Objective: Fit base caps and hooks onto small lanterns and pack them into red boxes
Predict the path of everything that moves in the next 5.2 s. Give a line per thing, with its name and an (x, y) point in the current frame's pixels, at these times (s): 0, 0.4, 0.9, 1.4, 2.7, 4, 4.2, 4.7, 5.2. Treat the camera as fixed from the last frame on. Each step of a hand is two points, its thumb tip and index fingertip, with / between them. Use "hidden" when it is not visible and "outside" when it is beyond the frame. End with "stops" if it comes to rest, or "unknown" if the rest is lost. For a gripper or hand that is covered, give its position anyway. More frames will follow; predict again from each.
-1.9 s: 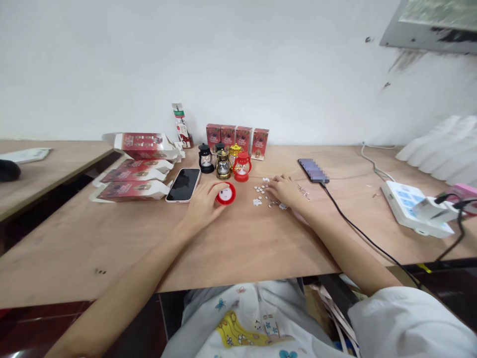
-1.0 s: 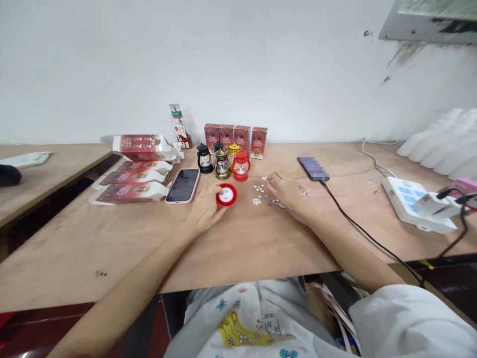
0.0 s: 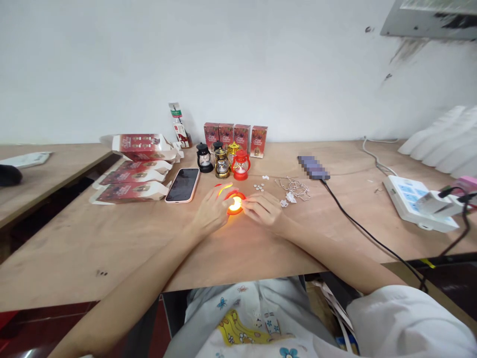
small red lantern: (233, 202) (234, 205) (235, 205) (234, 205) (236, 208) (209, 185) stops
tangled bunch of wire hooks: (294, 187) (294, 187) (294, 187) (294, 187) (294, 187) (291, 174) (292, 177) (291, 181) (290, 176)
left hand: (226, 205)/(239, 200) (236, 210)/(239, 207) (234, 206)/(241, 206) (234, 204)/(240, 197) (235, 206)/(246, 196) (205, 175)/(198, 176) stops
right hand: (245, 205)/(243, 210) (245, 208)/(240, 207) (246, 206)/(241, 207) (246, 205)/(240, 207) (245, 206)/(244, 209) (299, 162)/(298, 164) (300, 164)/(299, 165) (294, 164)/(296, 161) (297, 166)/(300, 162)

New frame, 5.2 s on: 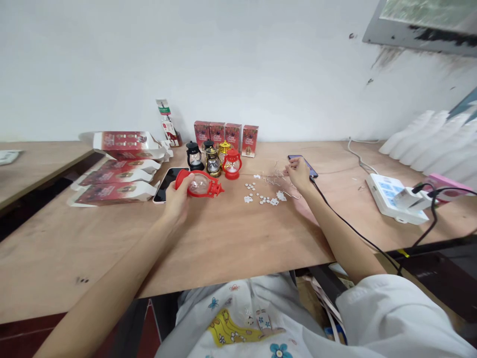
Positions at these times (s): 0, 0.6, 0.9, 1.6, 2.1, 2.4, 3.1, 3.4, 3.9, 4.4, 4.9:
small red lantern: (198, 185) (200, 186) (200, 185) (199, 185) (198, 184) (198, 184) (198, 184) (199, 184) (201, 186) (204, 188) (207, 195)
left hand: (195, 174)/(189, 177) (197, 175)/(190, 177) (196, 175)/(190, 177) (196, 175)/(190, 177) (194, 174)/(188, 177) (194, 174)/(188, 177) (195, 174)/(188, 177) (195, 173)/(189, 176) (198, 176)/(190, 178) (202, 179)/(193, 180) (201, 184)/(194, 177)
right hand: (287, 166)/(290, 162) (284, 165)/(282, 167) (286, 159)/(289, 163) (282, 169)/(283, 168) (284, 164)/(285, 166) (279, 172)/(280, 170) (285, 159)/(290, 162) (285, 162)/(289, 164) (279, 168)/(284, 167) (280, 167)/(289, 167) (277, 163)/(285, 166)

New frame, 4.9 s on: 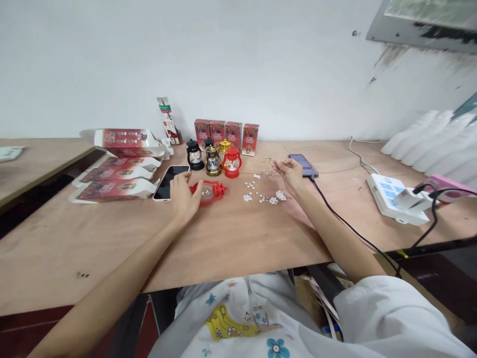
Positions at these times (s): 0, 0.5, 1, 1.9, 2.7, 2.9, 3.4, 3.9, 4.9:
tangled bunch of wire hooks: (273, 169) (272, 165) (275, 165) (279, 164) (282, 167) (281, 167) (282, 168) stops
left hand: (200, 182)/(194, 175) (269, 158)/(269, 161) (277, 153)/(272, 158) (279, 158)/(274, 160) (278, 159)/(274, 161) (277, 158)/(273, 160) (283, 161)/(279, 162) (285, 164)/(282, 165) (285, 164)/(282, 165)
right hand: (277, 162)/(285, 165) (276, 158)/(286, 165) (280, 161)/(289, 165) (279, 161)/(286, 161) (282, 159)/(291, 162) (282, 161)/(291, 162) (282, 162)/(291, 163) (283, 165)/(294, 163) (283, 165)/(288, 156)

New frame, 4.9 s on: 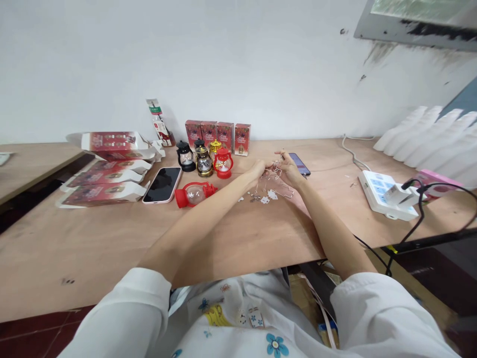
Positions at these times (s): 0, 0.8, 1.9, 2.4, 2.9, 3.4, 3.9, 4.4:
single thin wire hook: hidden hidden hidden hidden hidden (281, 158) (281, 150) (215, 212)
left hand: (275, 163)/(273, 165) (270, 161)/(268, 161) (266, 163)/(265, 160) (264, 164)/(264, 161) (269, 165)/(270, 162) (262, 153)/(264, 154) (256, 151)/(257, 150) (194, 209)/(198, 179)
right hand: (273, 165)/(278, 155) (273, 160)/(280, 157) (274, 159)/(280, 157) (277, 162)/(278, 160) (276, 161)/(279, 158) (277, 161)/(281, 160) (276, 155)/(287, 147) (220, 222)/(216, 212)

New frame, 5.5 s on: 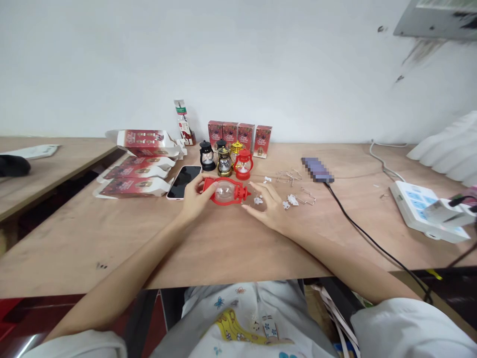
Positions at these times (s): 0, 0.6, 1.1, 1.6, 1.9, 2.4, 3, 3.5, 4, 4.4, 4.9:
small red lantern: (224, 192) (225, 193) (227, 195) (225, 197) (226, 195) (237, 191) (234, 189) (234, 194) stops
red printed cardboard box: (133, 187) (133, 187) (133, 187) (133, 187) (133, 187) (133, 187) (133, 187) (133, 187) (130, 184) (156, 142) (209, 169)
left hand: (218, 183)/(217, 181) (217, 181)/(219, 181) (219, 183)/(221, 181) (217, 185)/(218, 182) (216, 185)/(217, 182) (238, 202)/(234, 185) (236, 201)/(230, 187) (194, 191)/(193, 166) (164, 191)/(155, 178) (187, 161)/(157, 133) (220, 185)/(219, 182)
right hand: (246, 205)/(248, 182) (245, 205)/(248, 185) (244, 209)/(246, 185) (244, 210)/(244, 188) (245, 210)/(245, 190) (263, 190)/(252, 178) (244, 218)/(228, 212) (244, 220)/(239, 222) (252, 206)/(249, 209) (246, 196)/(235, 189) (231, 183)/(230, 164)

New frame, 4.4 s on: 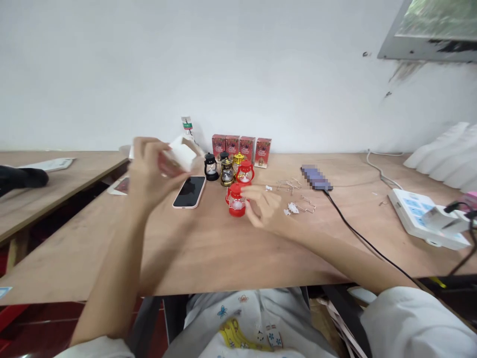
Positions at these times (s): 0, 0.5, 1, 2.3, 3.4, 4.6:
small red lantern: (236, 201) (236, 201) (236, 201) (236, 201) (236, 201) (268, 204)
red printed cardboard box: (167, 156) (214, 179) (218, 188) (218, 199) (219, 198) (214, 187)
left hand: (194, 172)/(169, 148) (224, 193)/(223, 191) (231, 197)/(227, 191) (235, 210)/(238, 189) (236, 212)/(237, 200) (224, 190)/(201, 169)
right hand: (248, 203)/(238, 197) (233, 191)/(233, 174) (250, 192)/(242, 191) (247, 198)/(249, 186) (241, 203)/(244, 198) (255, 212)/(252, 183)

